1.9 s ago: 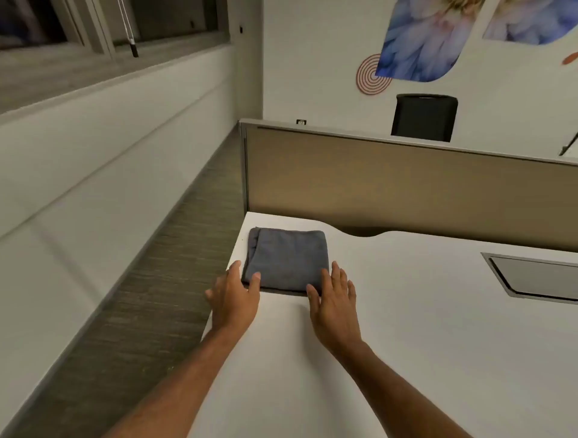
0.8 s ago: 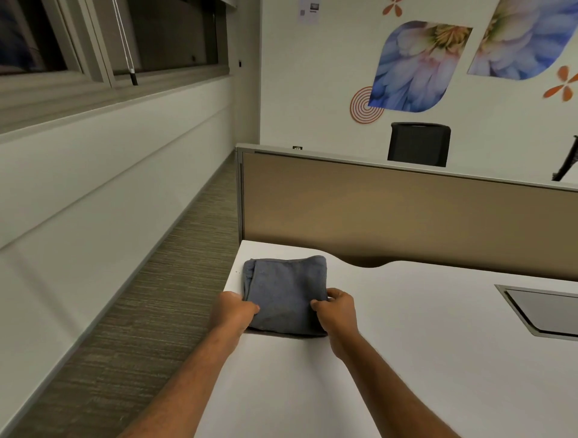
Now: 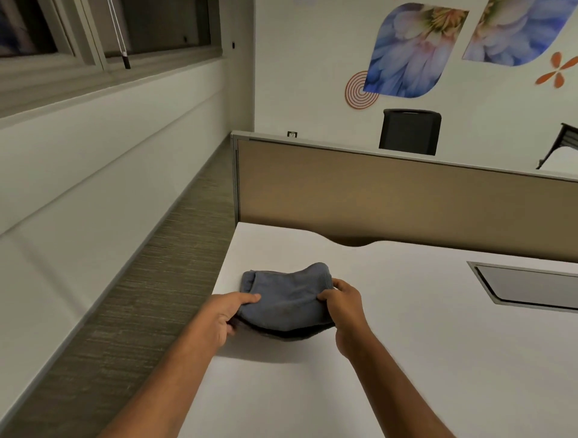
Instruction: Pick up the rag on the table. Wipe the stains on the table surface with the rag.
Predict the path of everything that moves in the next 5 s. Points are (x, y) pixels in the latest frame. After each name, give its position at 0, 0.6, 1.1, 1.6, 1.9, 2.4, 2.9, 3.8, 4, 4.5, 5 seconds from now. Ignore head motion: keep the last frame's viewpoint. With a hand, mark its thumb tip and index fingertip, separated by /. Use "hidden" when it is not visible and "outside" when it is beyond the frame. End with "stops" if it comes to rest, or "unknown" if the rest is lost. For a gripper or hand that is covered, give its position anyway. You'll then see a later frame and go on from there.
blue-gray rag: (286, 301) (313, 416) outside outside outside outside outside outside outside outside outside
left hand: (261, 298)/(250, 303) (266, 379)/(272, 392) outside outside outside outside outside outside outside outside outside
right hand: (323, 298)/(320, 284) (367, 427)/(361, 372) outside outside outside outside unknown

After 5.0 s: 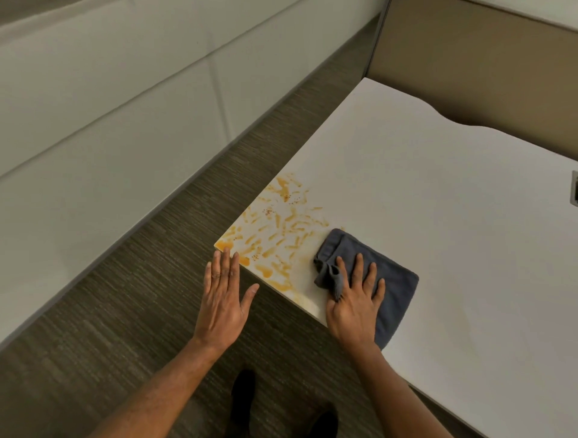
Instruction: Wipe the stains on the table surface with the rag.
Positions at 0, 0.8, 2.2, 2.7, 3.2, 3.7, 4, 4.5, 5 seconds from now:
blue-gray rag: (368, 283) (341, 262) (265, 247) (269, 226) (268, 243) (255, 232) (274, 247) (265, 227) (297, 246)
left hand: (255, 286)/(232, 255) (243, 276)/(223, 248) (217, 271)/(204, 244) (213, 266)/(198, 240) (209, 266)/(196, 241) (205, 270)/(191, 244) (207, 266)/(194, 240) (205, 260)/(195, 236) (218, 252)/(205, 229)
right hand: (333, 297)/(343, 256) (309, 281)/(314, 241) (240, 274)/(235, 237) (233, 239)/(241, 209) (249, 270)/(241, 234) (226, 252)/(221, 219) (257, 274)/(250, 235) (229, 244)/(231, 211) (278, 268)/(276, 232)

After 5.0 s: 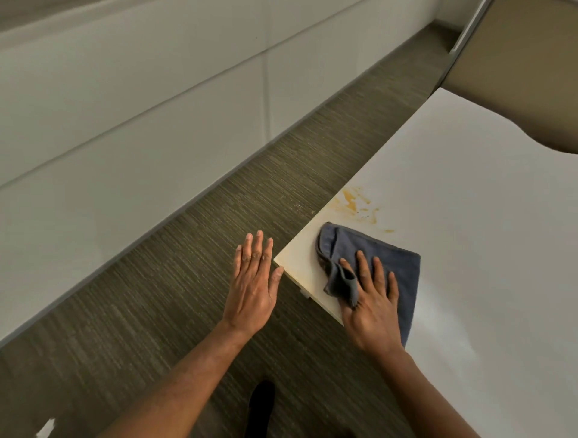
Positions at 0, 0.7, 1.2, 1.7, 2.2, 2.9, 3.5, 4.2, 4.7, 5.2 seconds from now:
blue-gray rag: (370, 274) (407, 281) (382, 260) (399, 239) (405, 233) (398, 214) (370, 201) (325, 246) (336, 269) (359, 262)
left hand: (278, 268)/(265, 240) (292, 286)/(277, 250) (292, 288)/(278, 249) (296, 278)/(284, 241) (297, 278)/(286, 241) (297, 279)/(285, 241) (297, 278)/(285, 241) (299, 283)/(272, 239) (309, 304)/(284, 254) (313, 304)/(289, 257)
right hand: (344, 296)/(347, 255) (376, 306)/(387, 263) (343, 278)/(351, 237) (359, 248)/(372, 213) (373, 240)/(390, 209) (370, 223)/(382, 193) (337, 209)/(345, 179) (296, 269)/(293, 231) (302, 298)/(301, 260) (329, 286)/(326, 247)

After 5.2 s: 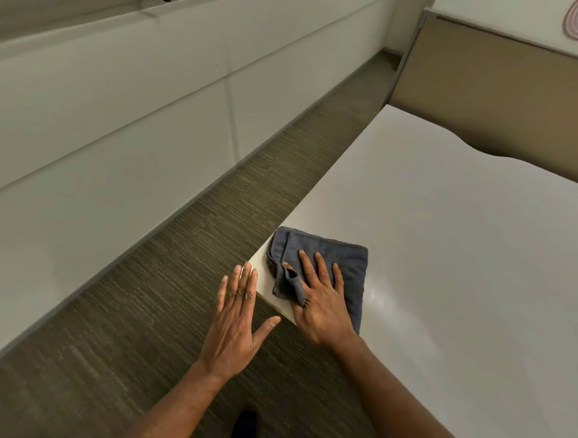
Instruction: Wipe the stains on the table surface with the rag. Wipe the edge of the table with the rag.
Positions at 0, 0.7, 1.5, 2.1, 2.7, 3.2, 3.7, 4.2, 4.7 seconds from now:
blue-gray rag: (320, 269) (377, 344) (378, 275) (408, 319) (464, 379) (495, 428) (417, 390) (477, 397) (497, 417)
left hand: (278, 316)/(251, 271) (304, 324)/(273, 279) (318, 328)/(290, 287) (327, 340)/(299, 297) (328, 352)/(304, 305) (332, 363)/(308, 314) (316, 365)/(293, 317) (301, 376)/(277, 331) (326, 413)/(293, 376)
right hand: (292, 296)/(287, 258) (354, 380)/(341, 329) (340, 289)/(347, 253) (373, 339)/(374, 297) (415, 397)/(432, 348) outside/(460, 392) (379, 404)/(397, 361) (510, 402)/(486, 389) (518, 416)/(503, 413)

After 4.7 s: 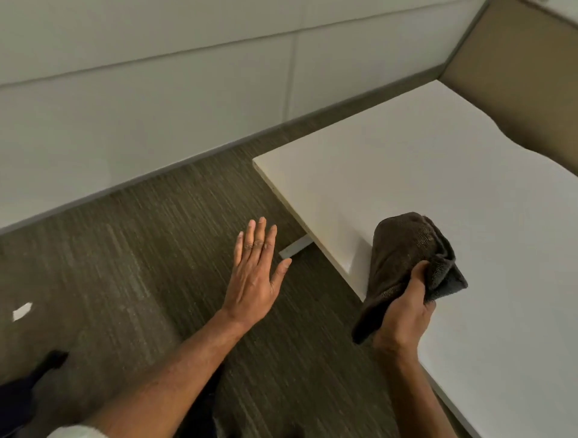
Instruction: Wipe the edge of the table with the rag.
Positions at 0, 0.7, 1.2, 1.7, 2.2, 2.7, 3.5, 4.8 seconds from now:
blue-gray rag: (411, 266) (359, 271) (347, 267) (344, 267) (337, 253) (317, 231) (291, 197) (264, 165)
left hand: (287, 259)/(271, 226) (278, 288)/(258, 260) (262, 289)/(242, 264) (263, 280)/(242, 254) (268, 269)/(247, 244) (262, 254)/(242, 230) (253, 230)/(233, 210) (229, 208)/(212, 188)
right hand: (425, 263)/(418, 268) (338, 270)/(335, 251) (324, 299)/(321, 259) (322, 297)/(321, 261) (334, 281)/(312, 250) (314, 255)/(292, 226) (292, 223)/(269, 196) (248, 162)/(245, 154)

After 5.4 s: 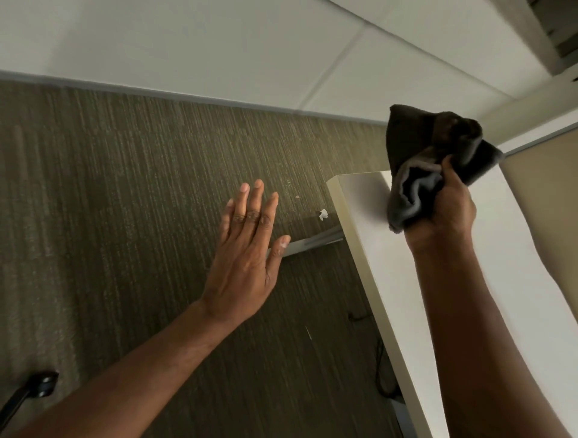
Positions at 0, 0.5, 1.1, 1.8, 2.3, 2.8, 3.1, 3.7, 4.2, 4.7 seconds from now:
blue-gray rag: (432, 158) (473, 176) (463, 159) (448, 151) (426, 162) (424, 167) (420, 170) (412, 167) (397, 170) (381, 167)
left hand: (281, 235)/(268, 193) (320, 222)/(308, 176) (356, 190)/(340, 143) (365, 190)/(343, 134) (364, 189)/(338, 137) (362, 191)/(324, 148) (362, 193)/(322, 150) (362, 193)/(311, 151) (361, 198)/(309, 149) (360, 192)/(308, 148)
right hand: (440, 159)/(426, 155) (481, 174)/(474, 172) (472, 154)/(476, 138) (458, 151)/(457, 135) (424, 155)/(419, 145) (417, 156)/(410, 152) (412, 160)/(404, 169) (408, 157)/(399, 171) (394, 166)/(383, 171) (374, 167)/(362, 167)

